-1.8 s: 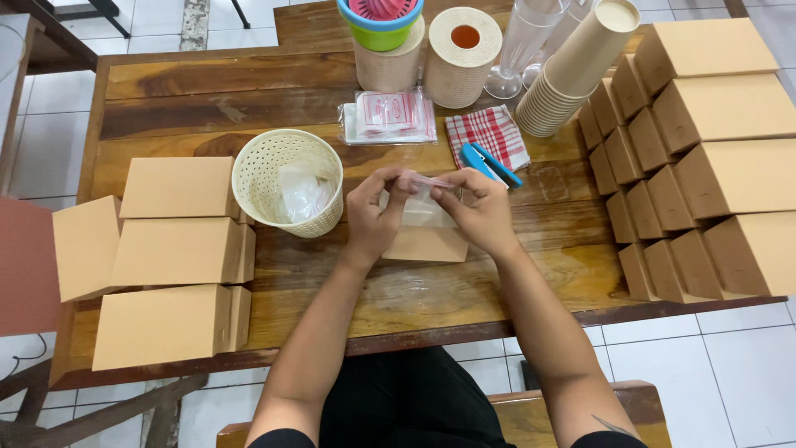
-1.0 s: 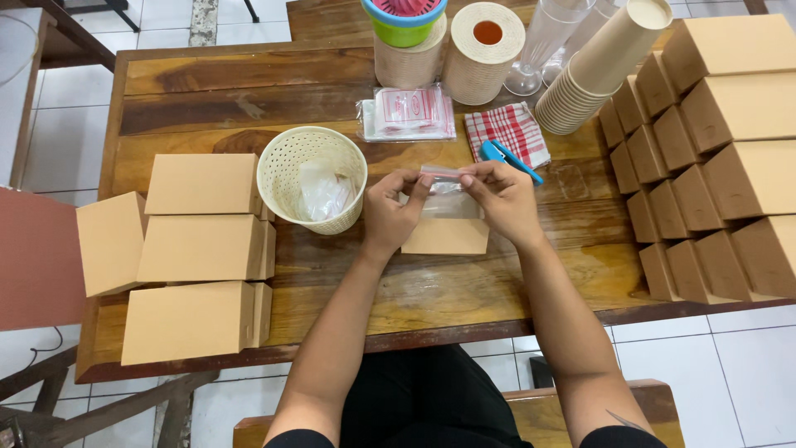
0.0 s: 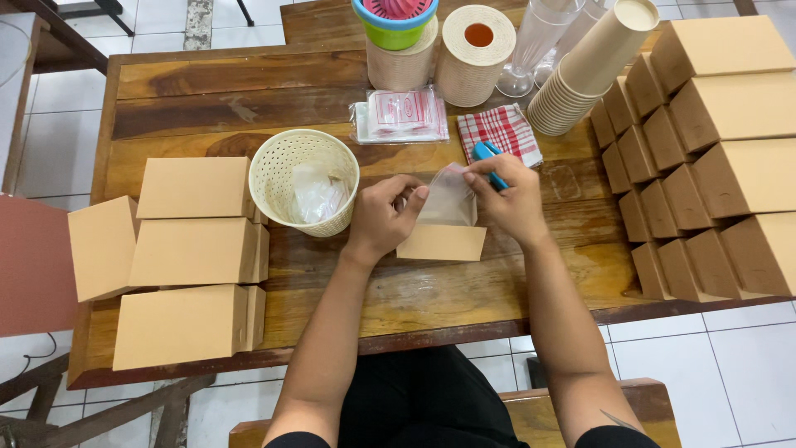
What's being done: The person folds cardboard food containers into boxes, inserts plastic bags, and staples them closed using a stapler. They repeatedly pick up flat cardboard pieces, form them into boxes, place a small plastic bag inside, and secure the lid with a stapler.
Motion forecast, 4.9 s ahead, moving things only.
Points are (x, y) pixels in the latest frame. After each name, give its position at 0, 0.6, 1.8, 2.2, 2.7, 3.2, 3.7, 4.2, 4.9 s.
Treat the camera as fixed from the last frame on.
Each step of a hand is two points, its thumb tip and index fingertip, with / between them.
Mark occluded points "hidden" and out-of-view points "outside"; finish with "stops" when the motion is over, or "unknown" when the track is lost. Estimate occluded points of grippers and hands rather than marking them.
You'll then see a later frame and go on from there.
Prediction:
small clear zip bag: (449, 195) (472, 172) (468, 235) (472, 240) (443, 237) (438, 229) (435, 227) (438, 229) (442, 243)
brown cardboard food box: (442, 238) (472, 242) (467, 262) (458, 274) (460, 266) (458, 259) (456, 255) (459, 260) (467, 269)
left hand: (427, 190)/(425, 189) (448, 216)/(453, 199) (435, 216)/(437, 207) (444, 210)/(448, 201) (434, 214)/(439, 203) (431, 204)/(434, 195) (426, 199)/(427, 193) (434, 205)/(434, 195) (433, 217)/(438, 210)
right hand: (467, 175)/(467, 171) (495, 158)/(496, 158) (472, 226)/(473, 221) (466, 229)/(468, 225) (451, 216)/(454, 214) (449, 207)/(449, 205) (447, 203)/(452, 199) (453, 203)/(454, 200) (492, 178)/(513, 145)

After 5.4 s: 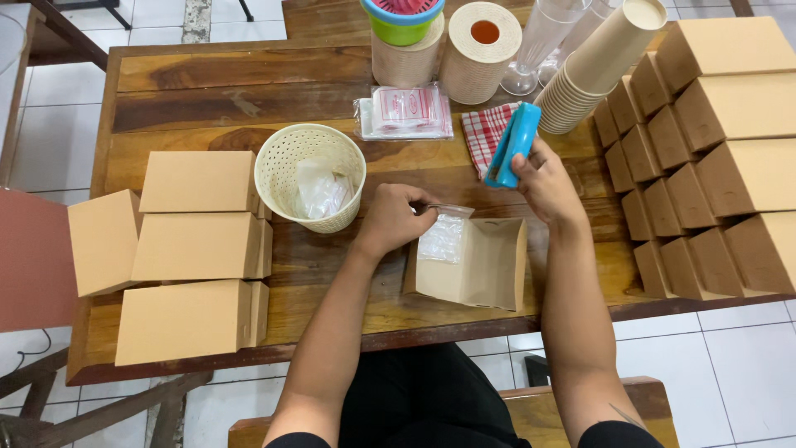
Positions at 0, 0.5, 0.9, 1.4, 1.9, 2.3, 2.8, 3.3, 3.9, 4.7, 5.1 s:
small clear zip bag: (443, 234) (439, 234) (438, 236) (439, 236) (443, 242) (436, 248) (432, 246) (432, 240) (431, 237) hidden hidden
brown cardboard food box: (468, 259) (465, 258) (465, 262) (463, 261) (460, 263) (456, 266) (455, 267) (457, 264) (454, 258) (450, 270) (461, 231)
blue stapler: (512, 146) (487, 190) (470, 202) (466, 206) (452, 215) (449, 219) (445, 218) (451, 211) (508, 154) (521, 163) (521, 163)
left hand: (434, 208)/(440, 200) (434, 205)/(438, 196) (436, 206)/(440, 196) (436, 207)/(440, 196) (428, 231)/(439, 197) (425, 228)/(434, 210) (423, 224)/(422, 213) (421, 215)/(426, 214) (420, 215)/(426, 213) (435, 219)/(432, 216) (458, 210)/(446, 170)
right hand: (502, 151)/(503, 136) (461, 230)/(465, 185) (452, 235)/(452, 190) (449, 234)/(452, 194) (443, 235)/(447, 205) (440, 235)/(445, 211) (442, 235)/(441, 209) (443, 235)/(446, 204) (492, 178)/(514, 147) (448, 224)/(452, 214) (473, 191)/(474, 188)

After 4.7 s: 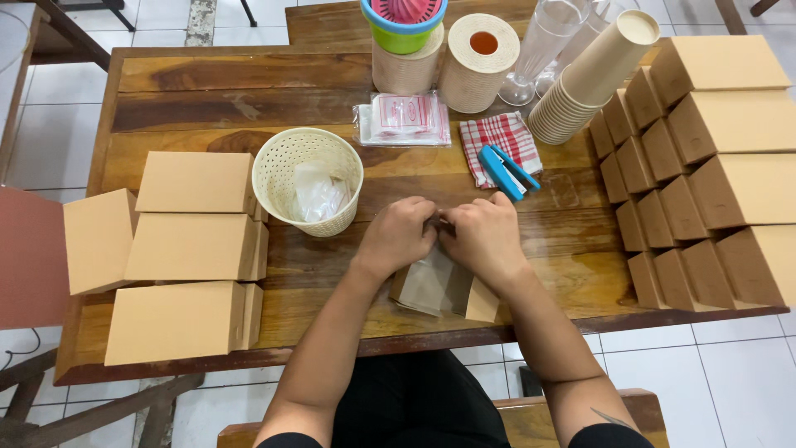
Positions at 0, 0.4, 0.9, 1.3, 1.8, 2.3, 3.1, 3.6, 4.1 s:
brown cardboard food box: (445, 276) (457, 237) (455, 181) (453, 180) (446, 183) (438, 187) (440, 173) (425, 169) (426, 168)
left hand: (431, 225)/(429, 222) (454, 216)/(443, 176) (422, 198)/(414, 146) (406, 192)/(407, 146) (402, 182)/(401, 148) (394, 180)/(394, 151) (459, 218)/(377, 145) (453, 200)/(364, 144) (454, 201)/(368, 140)
right hand: (444, 230)/(448, 221) (469, 198)/(470, 195) (498, 159)/(501, 159) (496, 166)/(501, 157) (487, 180)/(487, 151) (469, 208)/(474, 169) (469, 207)/(476, 162) (456, 209)/(469, 166) (457, 189)/(464, 168)

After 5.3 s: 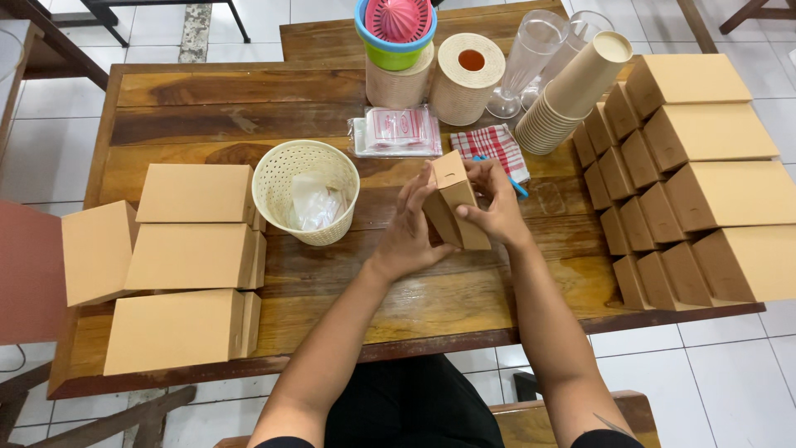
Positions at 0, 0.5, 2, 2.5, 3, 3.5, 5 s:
brown cardboard food box: (455, 202) (454, 200) (441, 194) (418, 171) (425, 168) (426, 166) (441, 183)
left hand: (458, 251)/(437, 185) (453, 247)/(438, 190) (437, 205)/(412, 164) (382, 178)/(376, 163) (389, 176)/(395, 167) (393, 175)/(404, 173) (437, 202)/(390, 157)
right hand: (455, 212)/(470, 176) (463, 202)/(466, 151) (429, 231)/(464, 160) (435, 205)/(466, 143) (447, 194)/(476, 139) (448, 192)/(476, 140) (466, 186)/(476, 145)

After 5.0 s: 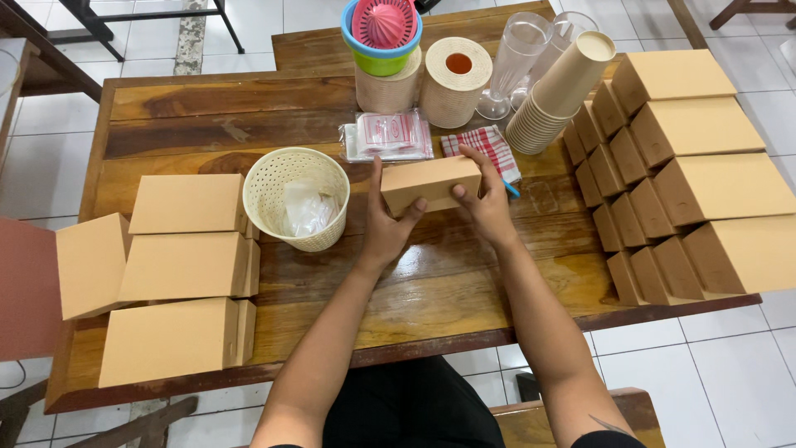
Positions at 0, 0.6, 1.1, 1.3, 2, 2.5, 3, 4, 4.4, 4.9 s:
brown cardboard food box: (430, 184) (421, 198) (419, 191) (432, 189) (367, 331) (206, 271) (187, 187) (175, 199) stops
left hand: (427, 203)/(380, 161) (394, 190)/(386, 171) (398, 204)/(379, 175) (414, 217)/(381, 166) (321, 407)/(284, 349) (127, 366)/(79, 305) (131, 221)/(97, 190) (399, 265)/(392, 234) (359, 225)/(351, 199) (456, 247)/(453, 222)
right hand: (455, 187)/(465, 146) (432, 211)/(440, 183) (470, 188)/(457, 150) (475, 194)/(465, 145) (421, 411)/(405, 289) (238, 355)/(213, 280) (208, 237)/(197, 177) (433, 225)/(433, 227) (447, 211)/(448, 210) (619, 292)/(626, 287)

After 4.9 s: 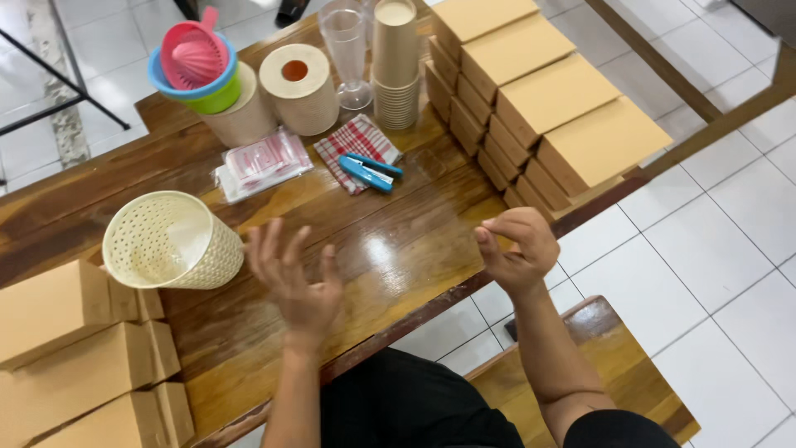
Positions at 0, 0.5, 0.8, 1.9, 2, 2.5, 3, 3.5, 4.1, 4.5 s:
brown cardboard food box: (599, 147) (594, 144) (573, 180) (337, 192) (343, 205) (308, 219) (312, 221) (323, 205) (346, 192) (354, 184)
left hand: (331, 244)/(310, 224) (619, 225)/(562, 168) (585, 289)/(524, 210) (343, 253)/(288, 214) (308, 245)/(272, 203) (267, 216)/(293, 199) (268, 218)/(298, 200) (311, 224)/(260, 200) (339, 248)/(288, 201) (334, 244)/(291, 197)
right hand: (475, 228)/(483, 221) (636, 162)/(679, 142) (595, 218)/(647, 200) (322, 206)/(305, 157) (332, 221)/(311, 172) (331, 223)/(295, 193) (313, 232)/(296, 202) (315, 220)/(314, 191) (339, 172)/(348, 139) (368, 137)/(364, 132)

